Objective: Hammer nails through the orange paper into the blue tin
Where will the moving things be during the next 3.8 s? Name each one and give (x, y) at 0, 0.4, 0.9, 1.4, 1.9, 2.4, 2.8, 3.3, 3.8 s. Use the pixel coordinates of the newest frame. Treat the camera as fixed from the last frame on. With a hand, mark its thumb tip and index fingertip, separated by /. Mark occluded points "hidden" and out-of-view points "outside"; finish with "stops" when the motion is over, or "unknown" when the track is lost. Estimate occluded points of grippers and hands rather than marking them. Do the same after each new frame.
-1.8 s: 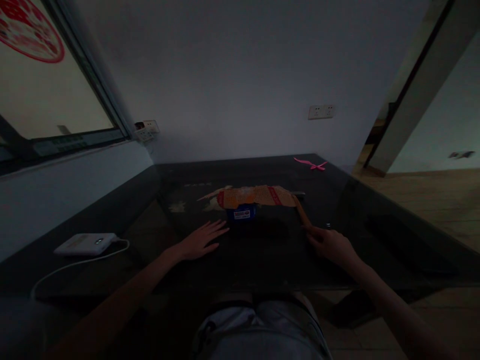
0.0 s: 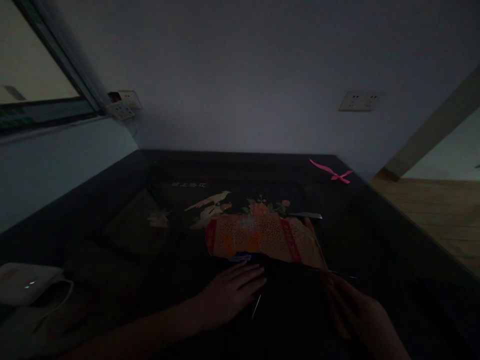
left hand: (251, 297)/(266, 281) (239, 301)/(239, 295) (234, 289)/(238, 292) (233, 292)/(243, 290) (236, 298)/(248, 295) (232, 297)/(244, 305) (238, 303)/(255, 299) (237, 316)/(257, 304) (247, 313)/(249, 318)

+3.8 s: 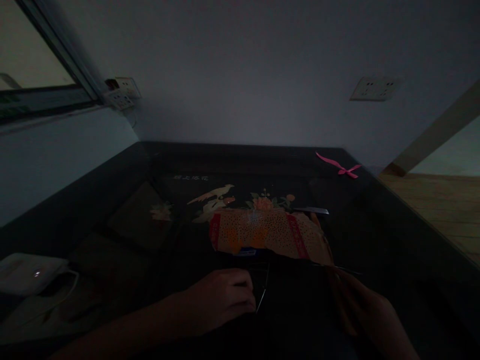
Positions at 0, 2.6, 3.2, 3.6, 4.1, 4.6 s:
wooden-handled hammer: (329, 255) (326, 229) (274, 240) (270, 244) (273, 239) (267, 247)
left hand: (253, 310)/(255, 315) (230, 224)/(232, 225) (229, 225)/(231, 225) (229, 225)/(229, 227) stops
right hand: (343, 287)/(331, 273) (341, 278)/(333, 243) (307, 299)/(301, 264) (302, 299)/(296, 265) (302, 293)/(296, 262) (300, 300)/(294, 269)

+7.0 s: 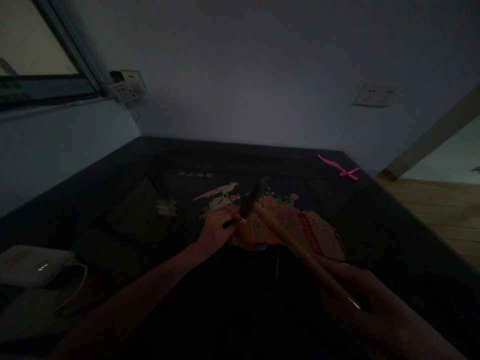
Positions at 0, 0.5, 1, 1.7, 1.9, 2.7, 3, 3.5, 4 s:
wooden-handled hammer: (288, 240) (302, 241) (354, 256) (347, 264) (349, 261) (335, 253) (331, 247) (311, 230) (300, 233)
small steel nail: hidden hidden hidden hidden hidden (250, 214) (249, 217) (247, 221) (250, 225)
left hand: (243, 220)/(241, 224) (245, 222)/(247, 219) (250, 250)/(260, 245) (262, 277)/(263, 278) (266, 279)/(266, 278) (248, 215)/(247, 214) (247, 218)/(247, 216) (245, 220)/(245, 218) (248, 222)/(245, 219)
right hand: (323, 294)/(309, 260) (335, 303)/(325, 272) (371, 323)/(350, 288) (361, 323)/(345, 293) (363, 322)/(343, 291) (349, 312)/(335, 286) (344, 304)/(335, 279) (338, 290)/(323, 256) (329, 286)/(314, 255)

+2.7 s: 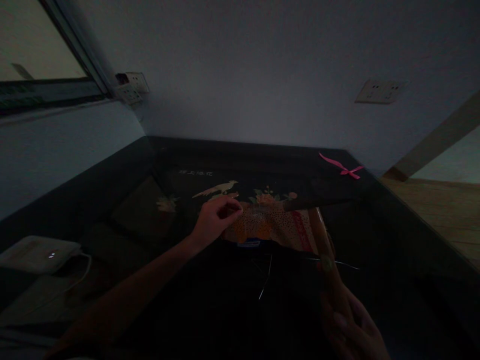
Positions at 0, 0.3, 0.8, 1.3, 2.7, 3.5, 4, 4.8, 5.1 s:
wooden-handled hammer: (325, 250) (321, 244) (299, 227) (288, 229) (288, 232) (285, 237) (281, 242) stops
small steel nail: (242, 210) (241, 214) (239, 217) stops
right hand: (332, 307)/(324, 282) (329, 299)/(324, 276) (319, 284)/(310, 252) (310, 280)/(301, 250) (310, 284)/(304, 254) (307, 285)/(302, 255) (308, 288)/(298, 258) stops

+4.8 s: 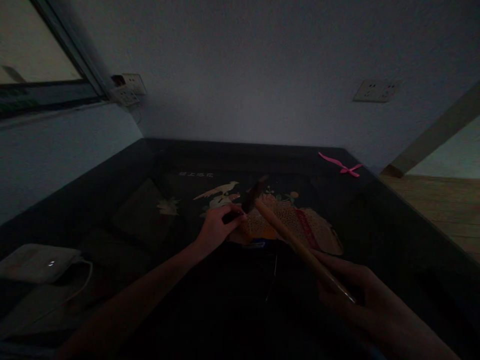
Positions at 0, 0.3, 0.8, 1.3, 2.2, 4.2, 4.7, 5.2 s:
wooden-handled hammer: (289, 237) (288, 239) (291, 237) (286, 243) (302, 237) hidden hidden hidden
small steel nail: hidden hidden hidden hidden hidden (257, 226) (252, 215) (250, 219)
left hand: (243, 218)/(243, 216) (243, 218)/(244, 215) (244, 217)/(244, 216) (243, 217)/(243, 215) (243, 217)/(244, 217) (252, 229)/(253, 229) (249, 215)/(249, 215) (249, 218)/(249, 217)
right hand: (318, 286)/(306, 256) (319, 286)/(305, 256) (318, 285)/(308, 253) (315, 288)/(303, 257) (322, 296)/(309, 262) unknown

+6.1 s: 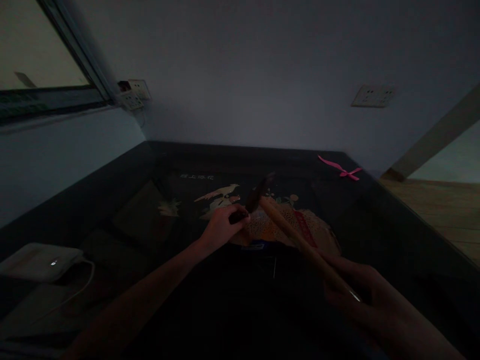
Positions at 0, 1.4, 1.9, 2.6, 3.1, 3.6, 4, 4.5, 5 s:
wooden-handled hammer: (295, 236) (290, 242) (297, 239) (297, 240) (298, 237) (293, 245) (294, 243) (296, 242) (347, 249)
left hand: (248, 218)/(248, 217) (248, 221)/(248, 217) (248, 220)/(249, 219) (248, 221)/(250, 219) (249, 220)/(249, 219) (248, 220)/(249, 217) (248, 221)/(250, 218) (248, 221)/(250, 219) (248, 218)/(250, 207)
right hand: (324, 287)/(317, 258) (321, 288)/(308, 260) (321, 286)/(310, 260) (321, 285)/(310, 259) (322, 287)/(314, 258) (319, 288)/(309, 259) (319, 288)/(309, 260) (318, 287)/(308, 261) (358, 319)/(350, 289)

